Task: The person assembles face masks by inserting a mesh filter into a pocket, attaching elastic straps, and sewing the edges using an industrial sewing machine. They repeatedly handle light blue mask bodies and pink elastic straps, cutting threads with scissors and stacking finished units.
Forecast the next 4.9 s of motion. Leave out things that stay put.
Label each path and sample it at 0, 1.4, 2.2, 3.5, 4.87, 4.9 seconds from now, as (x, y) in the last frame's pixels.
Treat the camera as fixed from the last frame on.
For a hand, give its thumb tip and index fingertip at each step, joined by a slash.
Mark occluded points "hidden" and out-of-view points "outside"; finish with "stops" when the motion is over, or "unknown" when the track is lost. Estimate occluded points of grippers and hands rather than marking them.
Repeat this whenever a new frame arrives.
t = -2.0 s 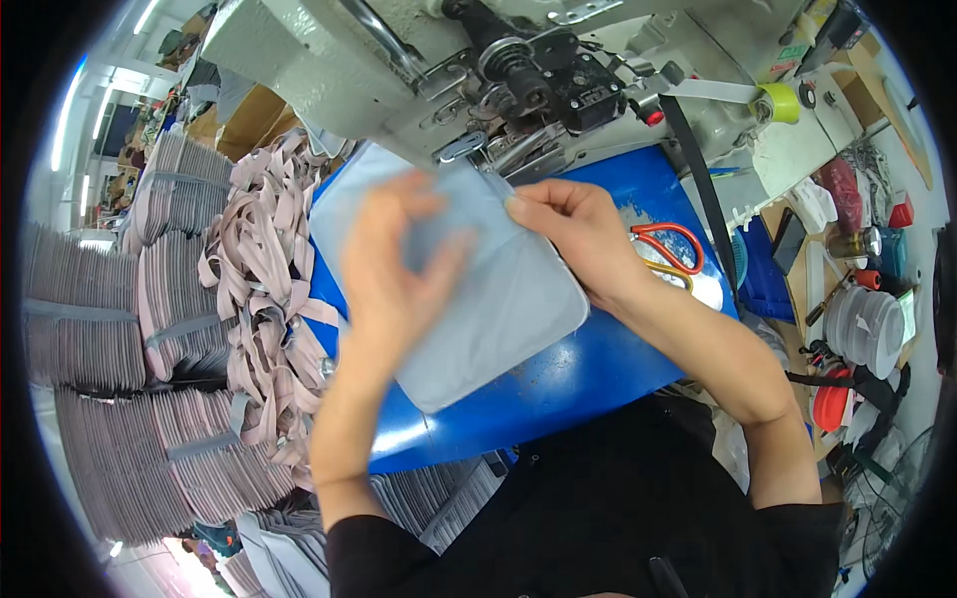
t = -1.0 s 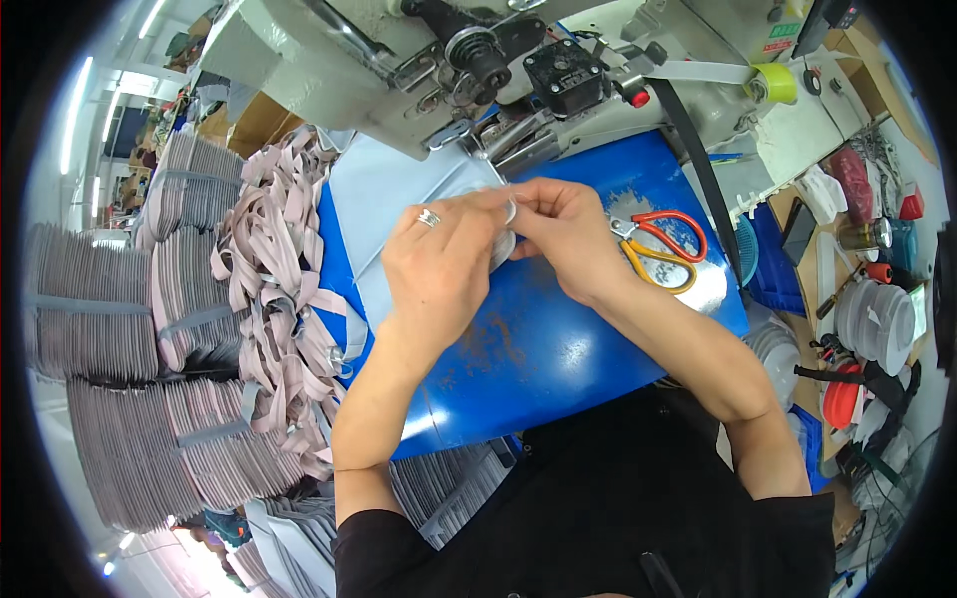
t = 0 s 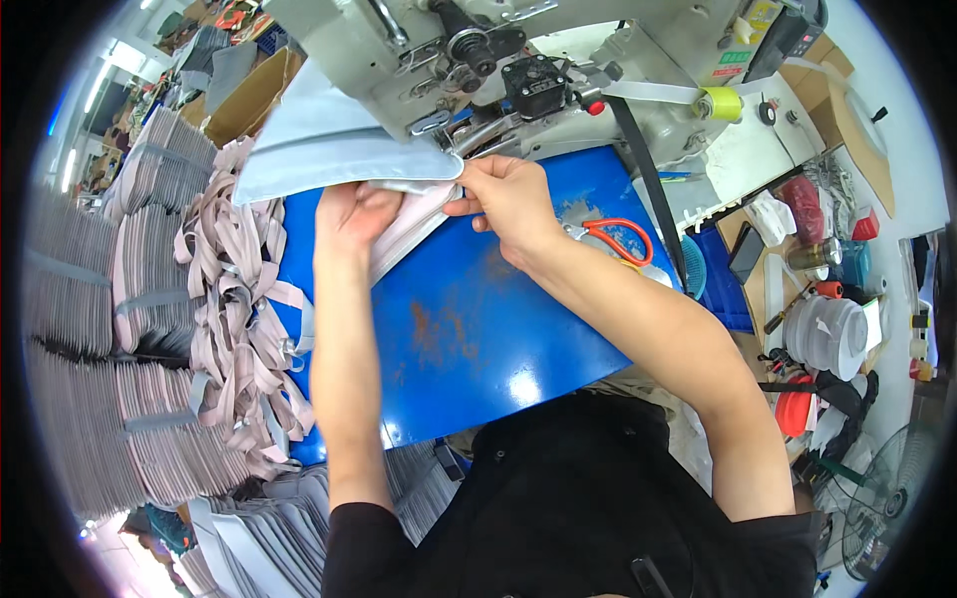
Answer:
light blue fabric pouch with pink inside: (359, 161) (392, 225) (393, 233) (424, 227) (380, 197) (377, 195)
left hand: (342, 142)/(370, 134) (356, 189)/(414, 160) (414, 235)/(435, 182) (468, 257)/(478, 233) (438, 247)/(427, 186) (431, 246)/(430, 187)
right hand: (450, 165)/(454, 176) (458, 200)/(448, 185) (465, 200)/(458, 184) (480, 254)/(477, 232) (451, 168)/(449, 171) (450, 169)/(450, 171)

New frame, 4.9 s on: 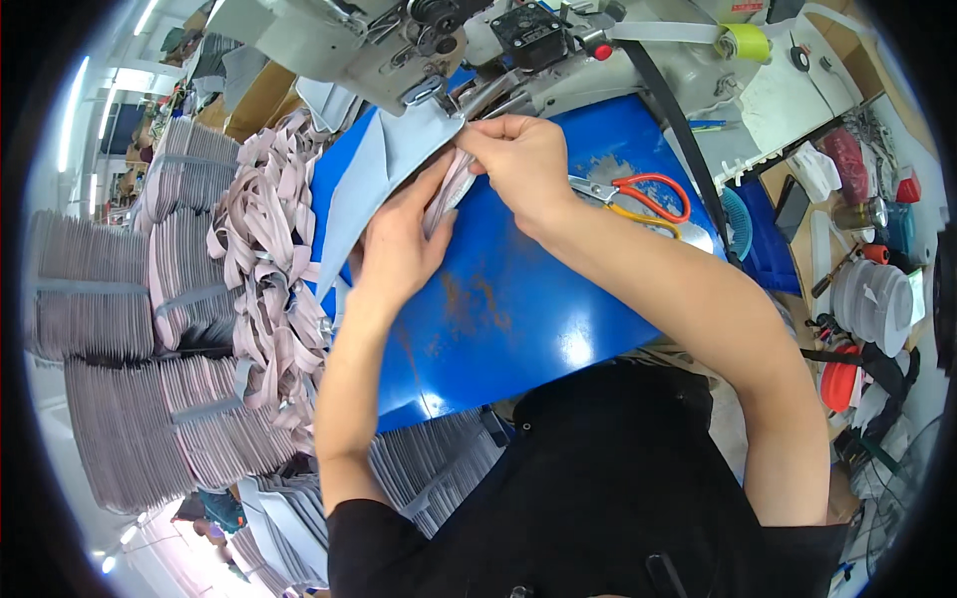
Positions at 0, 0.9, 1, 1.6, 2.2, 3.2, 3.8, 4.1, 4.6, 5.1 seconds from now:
light blue fabric pouch with pink inside: (389, 173) (413, 202) (410, 217) (402, 221) (462, 242) (416, 213) (410, 161) (393, 174) (377, 182) (343, 200)
left hand: (451, 218)/(443, 159) (365, 197)/(427, 147) (364, 195)/(431, 149) (420, 203)/(439, 145) (498, 177)/(483, 144) (522, 249)/(525, 224) (432, 192)/(444, 136) (382, 229)/(421, 159) (379, 205)/(427, 164) (413, 198)/(423, 155)
right hand: (461, 138)/(462, 140) (466, 170)/(459, 150) (470, 172)/(461, 151) (465, 149)/(461, 147) (503, 193)/(491, 163) (517, 214)/(497, 203) (464, 146)/(463, 147) (448, 157)/(461, 148) (473, 168)/(466, 152) (462, 145)/(463, 142)

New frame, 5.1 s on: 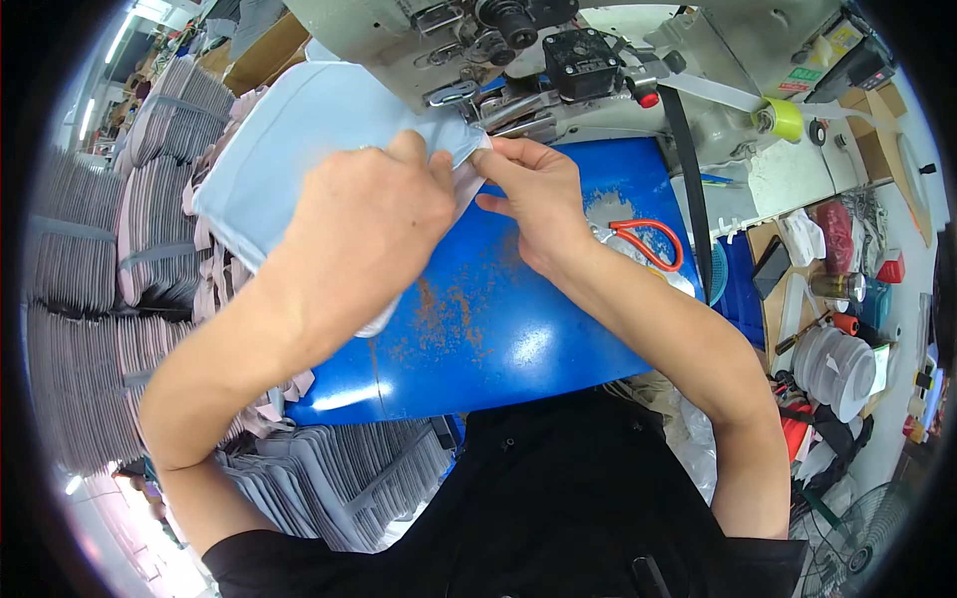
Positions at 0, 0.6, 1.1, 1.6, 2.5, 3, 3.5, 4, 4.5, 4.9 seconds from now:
light blue fabric pouch with pink inside: (336, 187) (387, 229) (441, 231) (415, 228) (391, 164) (365, 184) (335, 193) (317, 217) (368, 256) (447, 261)
left hand: (415, 202)/(434, 157) (475, 214)/(478, 159) (467, 192)/(465, 144) (489, 267)/(508, 246) (409, 201)/(436, 134) (412, 201)/(465, 163) (425, 171)/(447, 138) (440, 172)/(447, 144) (464, 186)/(468, 155) (462, 198)/(449, 156)
right hand: (474, 153)/(474, 148) (485, 163)/(475, 151) (492, 211)/(486, 174) (517, 241)/(501, 223) (463, 155)/(466, 149) (483, 183)/(476, 154) (464, 169)/(470, 162) (474, 158)/(475, 152) (478, 153)/(476, 152) (496, 201)/(499, 183)

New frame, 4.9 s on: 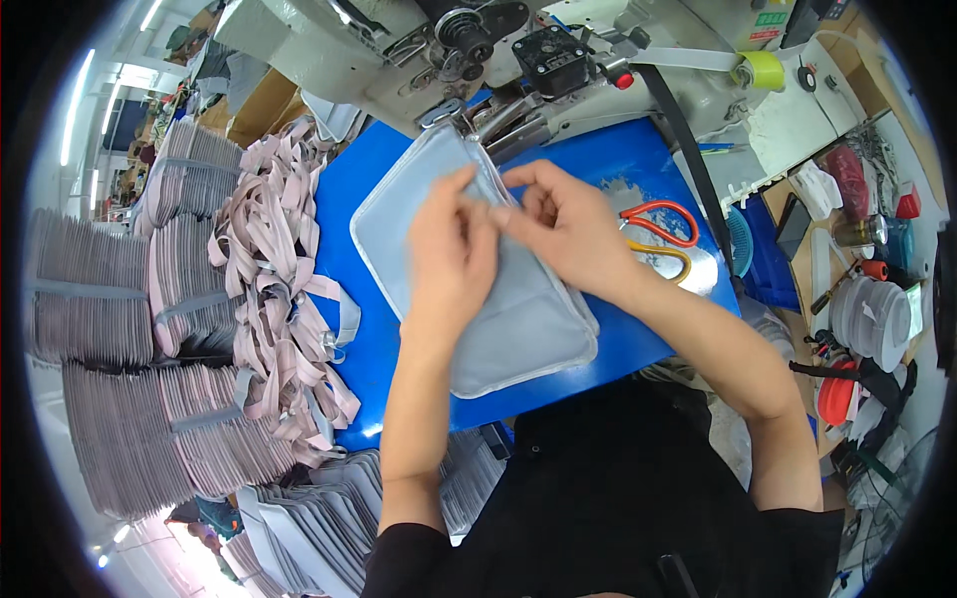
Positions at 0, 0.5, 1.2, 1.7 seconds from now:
light blue fabric pouch with pink inside: (471, 269) (462, 273) (444, 259) (446, 263)
left hand: (476, 208)/(457, 169) (375, 300)/(353, 272) (352, 275)/(342, 246) (387, 329)/(360, 296)
right hand: (509, 205)/(509, 188) (520, 198)/(495, 190) (627, 93)/(614, 114) (543, 254)/(531, 224)

